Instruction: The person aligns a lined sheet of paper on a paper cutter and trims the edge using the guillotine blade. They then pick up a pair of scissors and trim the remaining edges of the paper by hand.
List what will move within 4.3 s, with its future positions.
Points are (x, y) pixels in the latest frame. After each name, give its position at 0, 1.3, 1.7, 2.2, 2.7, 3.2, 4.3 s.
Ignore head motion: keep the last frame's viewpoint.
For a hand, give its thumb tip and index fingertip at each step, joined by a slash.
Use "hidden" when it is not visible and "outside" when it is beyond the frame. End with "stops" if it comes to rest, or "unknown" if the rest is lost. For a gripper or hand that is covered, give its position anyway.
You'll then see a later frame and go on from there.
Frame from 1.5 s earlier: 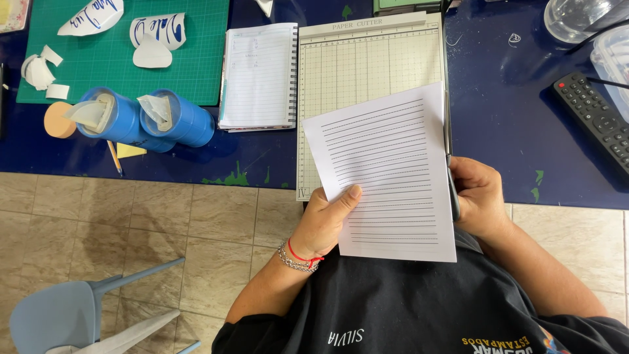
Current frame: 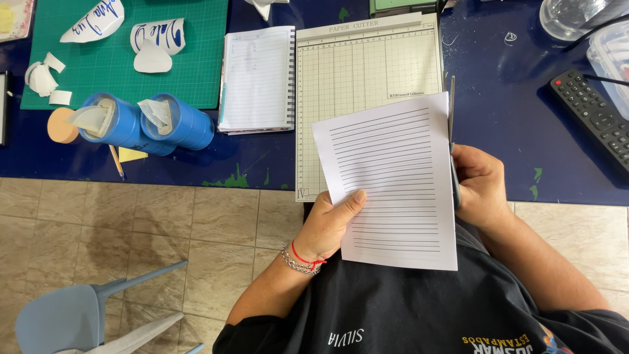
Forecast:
black-handled scissors: (452, 146) (455, 133) (467, 116) (495, 110) (461, 129) (452, 137) (452, 138)
left hand: (362, 184)/(373, 186) (366, 188)/(377, 189) (360, 195)/(371, 176) (355, 192)/(366, 172) (364, 189)/(376, 175) (367, 182)/(379, 181) (368, 182)/(380, 183)
right hand: (423, 169)/(429, 158) (425, 156)/(432, 148) (443, 143)/(455, 128) (479, 138)/(508, 123) (439, 164)/(452, 136) (432, 163)/(446, 144) (435, 162)/(449, 151)

